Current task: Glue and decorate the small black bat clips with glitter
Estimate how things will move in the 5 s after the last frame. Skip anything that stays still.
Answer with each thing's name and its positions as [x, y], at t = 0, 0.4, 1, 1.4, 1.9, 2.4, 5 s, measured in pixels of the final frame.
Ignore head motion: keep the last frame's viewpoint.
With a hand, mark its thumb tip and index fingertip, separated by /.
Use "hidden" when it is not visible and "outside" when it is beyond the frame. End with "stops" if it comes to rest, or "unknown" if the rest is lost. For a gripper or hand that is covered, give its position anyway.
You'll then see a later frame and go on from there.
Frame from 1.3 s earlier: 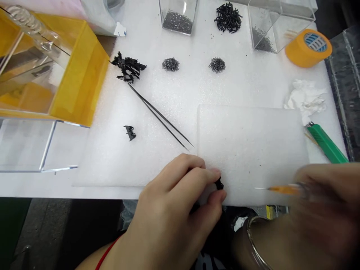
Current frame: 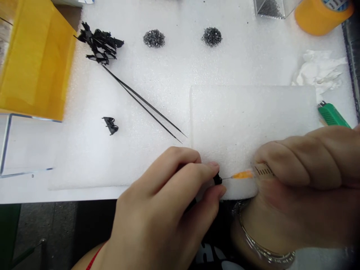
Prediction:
glue syringe with orange needle tip: hidden hidden [306, 149] [303, 150] outside outside hidden
small black bat clip: [217, 178] [214, 184] [118, 148] stops
small black bat clip: hidden hidden hidden hidden [257, 186] [243, 184] [225, 183]
left hand: [208, 185]/[217, 178] [205, 195]/[211, 180] [77, 52]/[70, 54] [73, 16]/[69, 2] [255, 226]/[257, 201] [237, 191]/[248, 177] [211, 181]/[223, 183]

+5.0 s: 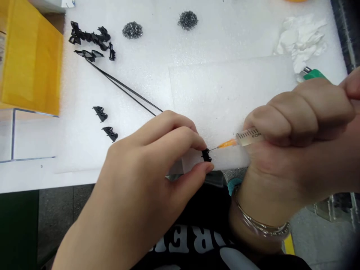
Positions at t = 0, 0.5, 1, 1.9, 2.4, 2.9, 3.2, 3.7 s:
glue syringe with orange needle tip: hidden hidden hidden [325, 120] [297, 124] [282, 127] [282, 138] outside
small black bat clip: [206, 155] [205, 156] [206, 156] [204, 157] [84, 149] [58, 152] [60, 147] [65, 139]
left hand: [195, 157]/[203, 155] [197, 160]/[205, 159] [195, 161]/[203, 157] [195, 161]/[203, 155] [103, 161]/[112, 146] [54, 129]/[71, 107] [117, 53]/[108, 51] [194, 169]/[211, 155]

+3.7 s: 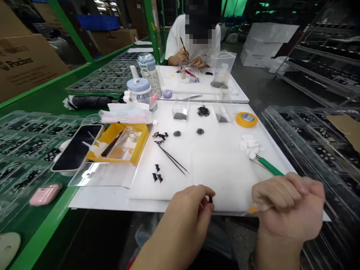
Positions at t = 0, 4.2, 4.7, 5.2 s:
glue syringe with orange needle tip: [281, 200] [246, 186] [248, 192] [250, 196]
small black bat clip: [210, 200] [208, 196] [166, 183] hidden
left hand: [205, 202]/[214, 196] [202, 202]/[204, 201] [166, 191]/[169, 182] [150, 158]/[154, 149]
right hand: [309, 179]/[301, 198] [274, 160]/[259, 186] unknown

